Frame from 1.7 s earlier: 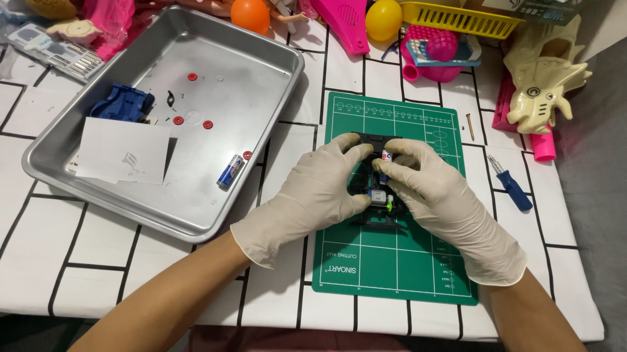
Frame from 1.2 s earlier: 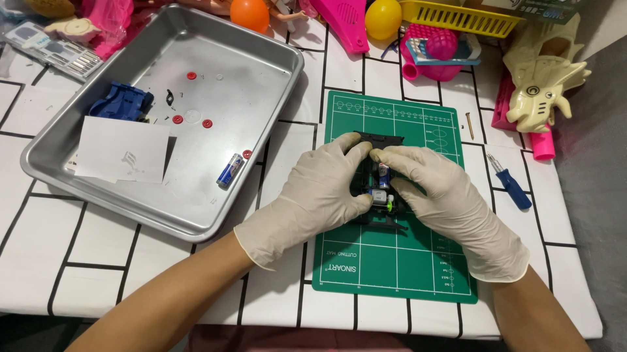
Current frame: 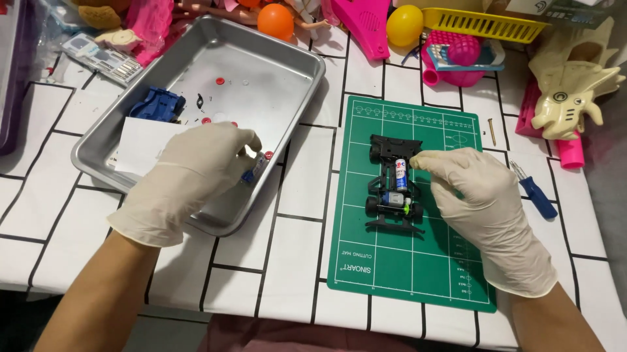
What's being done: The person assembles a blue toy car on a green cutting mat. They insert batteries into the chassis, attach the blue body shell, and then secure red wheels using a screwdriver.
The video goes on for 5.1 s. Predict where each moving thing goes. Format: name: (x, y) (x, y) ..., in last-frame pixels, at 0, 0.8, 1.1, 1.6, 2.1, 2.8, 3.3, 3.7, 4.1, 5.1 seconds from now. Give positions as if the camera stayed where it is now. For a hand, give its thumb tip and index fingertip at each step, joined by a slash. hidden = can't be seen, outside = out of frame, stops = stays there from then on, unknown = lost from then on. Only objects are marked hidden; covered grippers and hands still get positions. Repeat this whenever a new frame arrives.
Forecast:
blue and white AA battery: (254, 169) hidden hidden hidden (399, 171) (392, 176) (391, 171) stops
left hand: (251, 162)/(255, 155) (323, 144)/(332, 126) (388, 170)/(396, 171) (401, 184)/(407, 169) (386, 225)/(382, 169) (380, 235)/(379, 173) (380, 235)/(379, 171) (379, 234)/(381, 176) (376, 232)/(382, 178) (376, 232)/(382, 171)
right hand: (442, 170)/(417, 163) (445, 163)/(432, 151) (421, 175)/(421, 157) (398, 188)/(400, 163) (405, 186)/(402, 163) (391, 183)/(394, 167) (396, 178)/(393, 162) (391, 175)/(391, 163) (390, 171)/(391, 160) (404, 178)/(392, 169)

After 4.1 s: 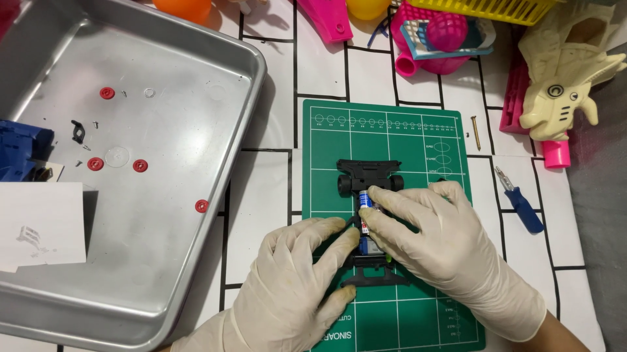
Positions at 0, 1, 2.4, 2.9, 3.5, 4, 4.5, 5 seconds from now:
blue and white AA battery: (378, 212) (378, 212) (384, 221) (396, 216) (392, 213) (397, 225) (403, 235) (402, 238)
blue and white AA battery: (365, 211) (366, 212) (373, 227) (384, 221) (380, 219) (386, 231) (392, 243) (392, 246)
black toy car chassis: (370, 224) (372, 227) (393, 254) (407, 259) (402, 257) (409, 268) (417, 284) (416, 287)
left hand: (352, 291)/(355, 230) (352, 292)/(354, 222) (395, 235)/(353, 161) (432, 261)/(399, 214) (416, 258)/(386, 202) (423, 271)/(399, 213) (418, 265)/(403, 225) (413, 267)/(400, 229)
right hand: (365, 224)/(366, 211) (383, 227)/(366, 217) (399, 245)/(409, 152) (396, 241)/(424, 142) (403, 238)/(425, 142) (414, 216)/(427, 142) (405, 227)/(426, 150) (406, 232)/(425, 158)

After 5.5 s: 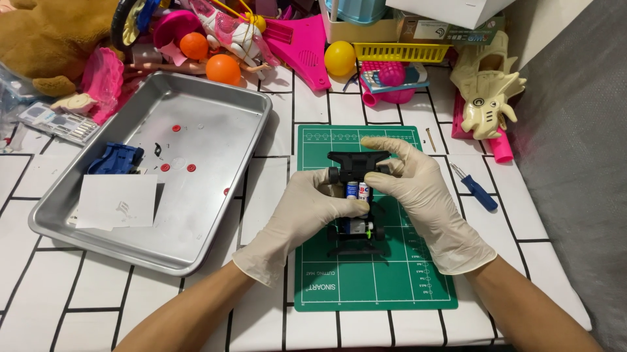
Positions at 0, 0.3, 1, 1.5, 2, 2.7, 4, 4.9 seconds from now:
blue and white AA battery: (363, 196) (364, 196) (363, 196) (364, 195) (369, 193) (352, 172) (348, 183) (353, 191)
blue and white AA battery: (352, 196) (352, 196) (352, 196) (351, 195) (356, 192) (340, 173) (342, 180) (347, 187)
black toy car chassis: (358, 203) (358, 204) (357, 204) (357, 204) (361, 202) (346, 182) (344, 189) (349, 193)
left hand: (366, 211)/(360, 189) (367, 212)/(361, 189) (364, 211)/(360, 190) (364, 210)/(360, 190) (377, 213)/(368, 188) (364, 186)/(350, 166) (359, 181)/(349, 166) (354, 202)/(355, 171)
right hand: (355, 173)/(366, 135) (356, 174)/(366, 136) (354, 174)/(366, 137) (355, 174)/(366, 137) (368, 173)/(364, 132) (378, 170)/(371, 132) (352, 188)/(347, 148) (354, 183)/(343, 155)

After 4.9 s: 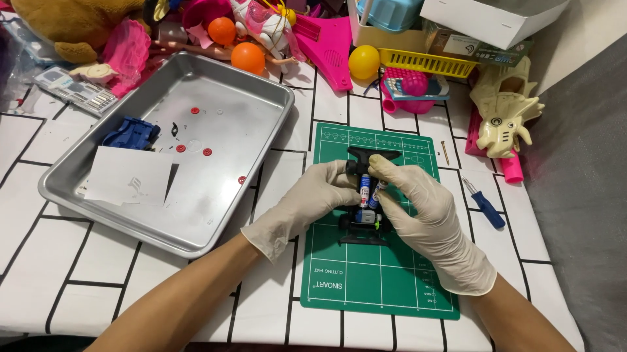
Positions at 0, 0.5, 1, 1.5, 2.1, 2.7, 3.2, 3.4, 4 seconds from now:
blue and white AA battery: (376, 195) (378, 196) (381, 197) (383, 201) (381, 204) (377, 198) (353, 155) (298, 119) (248, 97)
blue and white AA battery: (364, 191) (366, 195) (368, 198) (367, 209) (367, 215) (366, 221) (345, 176) (288, 135) (247, 105)
black toy car chassis: (368, 197) (368, 202) (368, 208) (371, 219) (372, 227) stops
left hand: (371, 206)/(374, 175) (367, 211)/(370, 170) (365, 212)/(362, 175) (356, 213)/(341, 160) (379, 221)/(380, 160) (380, 208)/(386, 173) (356, 158)/(358, 131) (300, 115)/(303, 94) (242, 89)/(242, 76)
right hand: (376, 187)/(372, 158) (381, 192)/(377, 146) (384, 195)/(381, 141) (379, 204)/(372, 156) (374, 212)/(374, 162) (390, 191)/(393, 146) (400, 180)/(399, 152) (401, 179)/(400, 153) (402, 184)/(400, 146)

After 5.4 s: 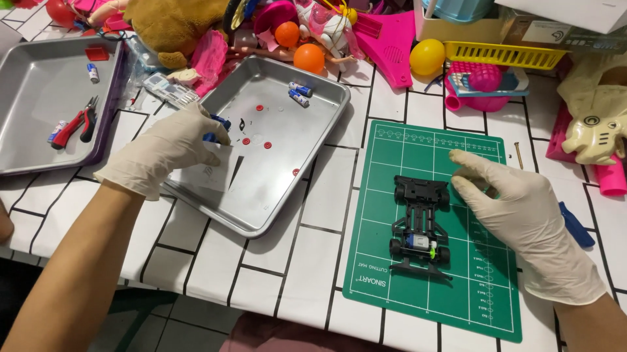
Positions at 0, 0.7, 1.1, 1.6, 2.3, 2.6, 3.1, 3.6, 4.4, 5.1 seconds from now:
white paper sheet: (204, 168) (252, 173) (251, 182) stops
blue toy car body shell: (215, 129) (208, 142) (205, 149) (211, 132) (210, 130) (206, 142) (223, 149) (207, 156) stops
left hand: (217, 167)/(227, 144) (239, 143)/(256, 144) (223, 143)/(209, 121) (205, 145)/(187, 142) (197, 133)/(191, 135) (195, 138)/(197, 132) (248, 151)/(244, 124) (318, 150)/(332, 126) (299, 176)/(313, 163) (211, 146)/(197, 132)
right hand: (458, 182)/(458, 153) (461, 180)/(458, 157) (463, 179)/(459, 159) (465, 178)/(461, 156) (464, 178)/(461, 157) (462, 179)/(458, 158) (461, 180)/(457, 160) (458, 183)/(453, 159) (448, 183)/(444, 159) (455, 179)/(451, 156)

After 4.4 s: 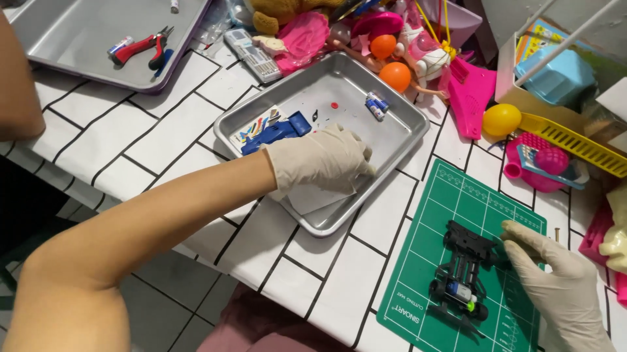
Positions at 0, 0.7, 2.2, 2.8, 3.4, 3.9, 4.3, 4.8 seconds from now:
blue toy car body shell: (277, 134) (274, 137) (326, 189) stops
black plastic retaining clip: (507, 261) (507, 261) (507, 261) (507, 261) (509, 259) (503, 271) (483, 272) (473, 258)
small curved black plastic piece: (315, 116) (315, 116) (315, 116) (308, 107) (321, 111) (337, 116) stops
left hand: (357, 187)/(370, 179) (286, 126)/(275, 107) (306, 114)/(321, 94) (307, 106)/(307, 102) (379, 108)/(387, 98) (476, 259)/(518, 242) (457, 253)/(516, 251) (463, 261)/(470, 248)
right hand: (505, 247)/(508, 223) (513, 245)/(516, 222) (530, 244)/(531, 225) (573, 245)/(577, 226) (514, 271)/(508, 255) (515, 285)/(499, 253) (497, 280)/(481, 256) (488, 273)/(488, 261)

